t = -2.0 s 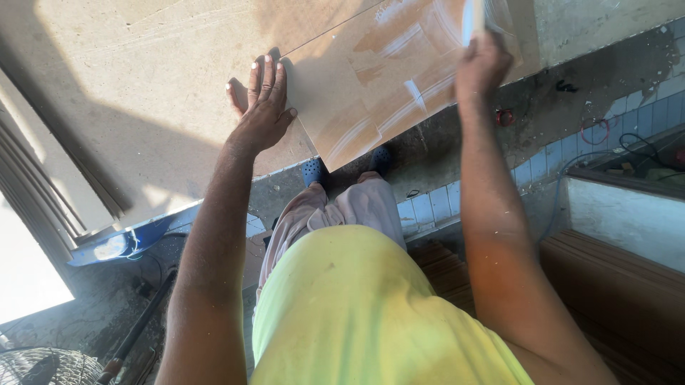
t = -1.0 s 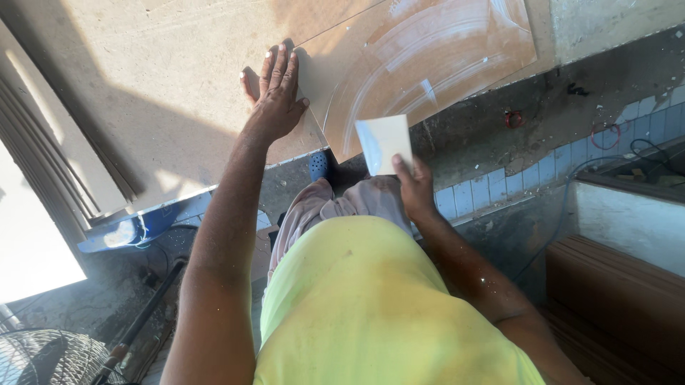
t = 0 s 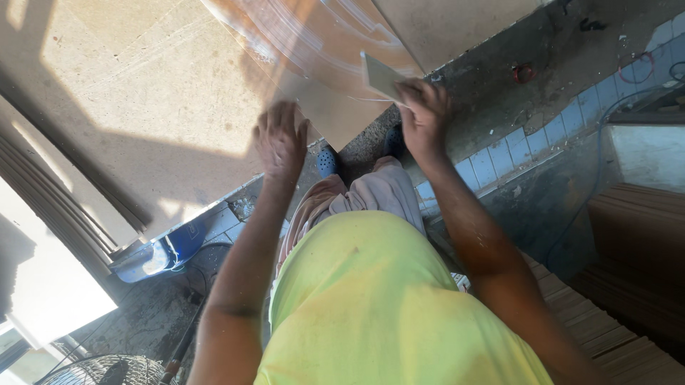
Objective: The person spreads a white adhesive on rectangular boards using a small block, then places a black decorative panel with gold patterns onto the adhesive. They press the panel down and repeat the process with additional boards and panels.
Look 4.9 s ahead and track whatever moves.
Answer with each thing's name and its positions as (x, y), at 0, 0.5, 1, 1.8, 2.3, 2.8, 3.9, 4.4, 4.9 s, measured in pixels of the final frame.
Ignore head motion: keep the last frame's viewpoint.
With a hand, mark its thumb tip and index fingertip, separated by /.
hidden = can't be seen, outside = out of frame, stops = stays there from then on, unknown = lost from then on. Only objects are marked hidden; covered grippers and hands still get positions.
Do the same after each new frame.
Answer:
small flat glue spreader block: (383, 79) (394, 78) (353, 67) (495, 55) (418, 103) (432, 52) outside stops
rectangular brown board: (319, 51) (323, 56) (320, 51) (345, 56) (342, 53) (343, 55) (325, 78) stops
left hand: (307, 124)/(291, 110) (297, 121)/(288, 100) (291, 121)/(290, 104) (309, 103)/(253, 91) (333, 143)/(273, 118) (331, 144)/(280, 112) outside outside outside
right hand: (401, 103)/(397, 90) (404, 111)/(401, 94) (365, 99)/(362, 91) (506, 68)/(497, 66) (439, 108)/(438, 107) (448, 76)/(447, 71) outside outside outside

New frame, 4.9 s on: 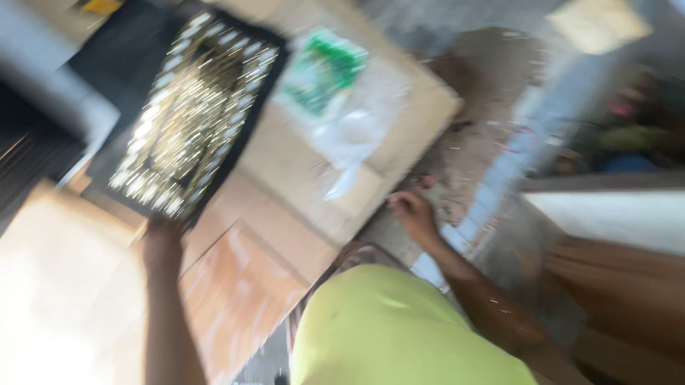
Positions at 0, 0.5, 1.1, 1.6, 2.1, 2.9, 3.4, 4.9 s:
black panel with gold calligraphy: (193, 112) (193, 133) (232, 182) (284, 323) outside outside (199, 346) (187, 351)
left hand: (173, 235)/(183, 223) (175, 217)/(155, 225) (286, 232)/(280, 218) (262, 301)/(228, 281) (269, 376)/(266, 366) outside outside outside
right hand: (394, 200)/(391, 198) (393, 191)/(391, 191) (295, 253)/(298, 211) (377, 348)/(366, 352) (540, 376)/(542, 374) (314, 289)/(315, 282) (246, 235)/(251, 231) (240, 232)/(249, 228)

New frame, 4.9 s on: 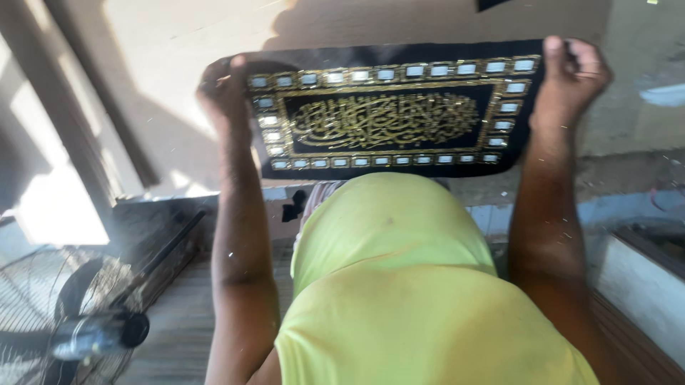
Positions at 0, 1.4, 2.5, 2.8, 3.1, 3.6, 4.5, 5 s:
left hand: (238, 63)/(234, 62) (233, 65)/(247, 69) (252, 99)/(261, 92) (251, 100)/(257, 89) (247, 104)/(255, 96) (300, 121)/(267, 101) (317, 95)/(276, 56) (325, 96)/(283, 54)
right hand: (552, 42)/(559, 46) (540, 87)/(538, 87) (573, 97)/(545, 93) (552, 106)/(539, 100) (536, 111)/(527, 103) (481, 120)/(515, 98) (454, 82)/(508, 38) (459, 80)/(514, 36)

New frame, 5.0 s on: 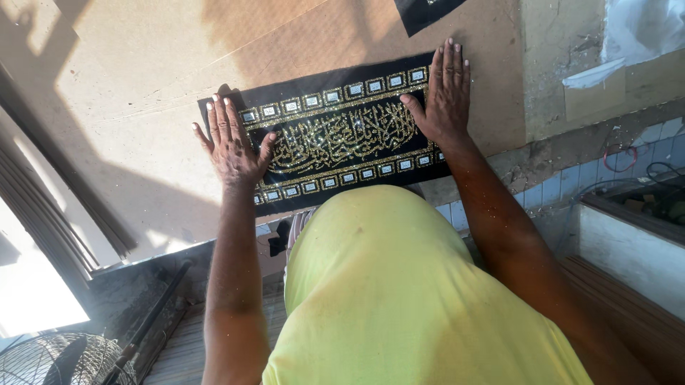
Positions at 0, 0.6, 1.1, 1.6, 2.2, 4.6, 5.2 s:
black panel with gold calligraphy: (334, 136) (338, 134) (337, 153) (345, 160) (346, 166) hidden hidden
left hand: (275, 134)/(225, 100) (282, 140)/(234, 105) (311, 203)/(274, 165) (336, 226)/(291, 180) (319, 223)/(286, 195) (144, 123)/(143, 118) (148, 83)/(117, 80)
right hand: (401, 96)/(443, 47) (405, 106)/(440, 57) (405, 173)/(416, 129) (414, 196)/(417, 153) (433, 188)/(422, 166) outside (337, 22)/outside

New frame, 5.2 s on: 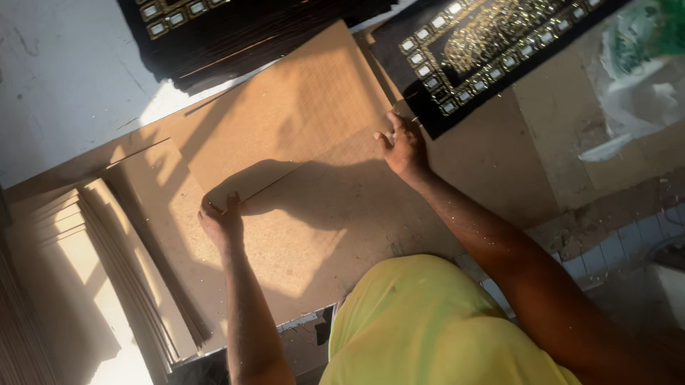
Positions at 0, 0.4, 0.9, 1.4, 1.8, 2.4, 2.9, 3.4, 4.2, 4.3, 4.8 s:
small flat glue spreader block: (612, 163) (612, 163) (612, 163) (612, 157) (673, 130) (657, 101) (629, 99) (604, 205) (500, 247) (486, 241) (388, 311)
rectangular brown board: (284, 120) (284, 120) (274, 112) (380, 195) (441, 200) (449, 196) (444, 193) (458, 203) (458, 213) (457, 210) (463, 218)
left hand: (233, 195)/(211, 195) (213, 192)/(195, 200) (183, 181)/(187, 190) (275, 239)/(282, 247) (374, 240)/(337, 234) (400, 236)/(351, 229) (397, 237)/(348, 227) (408, 248)/(364, 241) (377, 233)/(371, 203) stops
right hand: (376, 137)/(388, 115) (397, 158)/(406, 142) (513, 217)/(524, 206) (585, 179)/(646, 160) (676, 140)/outside (663, 110)/(661, 99) (637, 105)/(635, 93) (609, 214)/(594, 202) (498, 266)/(500, 253) (482, 263)/(482, 249) (406, 315)/(403, 307)

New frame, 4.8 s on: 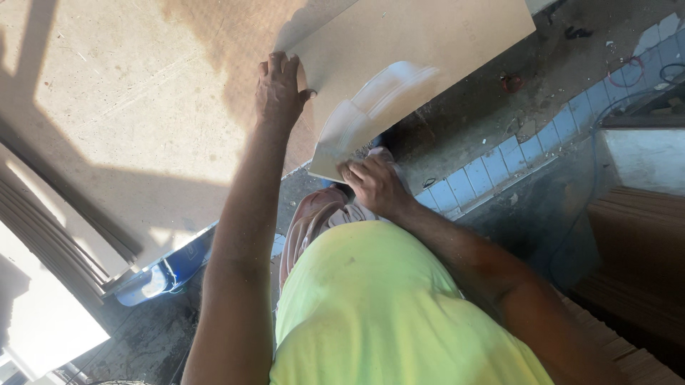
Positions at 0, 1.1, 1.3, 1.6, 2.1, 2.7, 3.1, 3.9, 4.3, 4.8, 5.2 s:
small flat glue spreader block: (330, 163) (378, 106) (358, 170) (387, 105) (336, 89) (456, 91) (478, 27) (479, 14) (316, 158) (366, 66) (309, 127)
rectangular brown board: (407, 64) (309, 76) (310, 74) (304, 81) (309, 79) (329, 63) (345, 79) (366, 73) stops
left hand: (312, 96)/(293, 55) (294, 138)/(275, 114) (291, 138)/(269, 94) (290, 139)/(269, 96) (294, 140)/(271, 95) (279, 122)/(265, 110) (254, 145)/(230, 119) (292, 141)/(258, 104) (295, 141)/(260, 102) (280, 131)/(263, 103) (278, 131)/(261, 101)
right hand: (353, 168)/(348, 159) (392, 132)/(388, 113) (363, 184)/(360, 162) (391, 134)/(389, 124) (347, 123)/(341, 116) (460, 104)/(455, 96) (476, 51)/(473, 43) (475, 33)/(474, 20) (349, 166)/(337, 148) (387, 89)/(388, 85) (344, 138)/(336, 131)

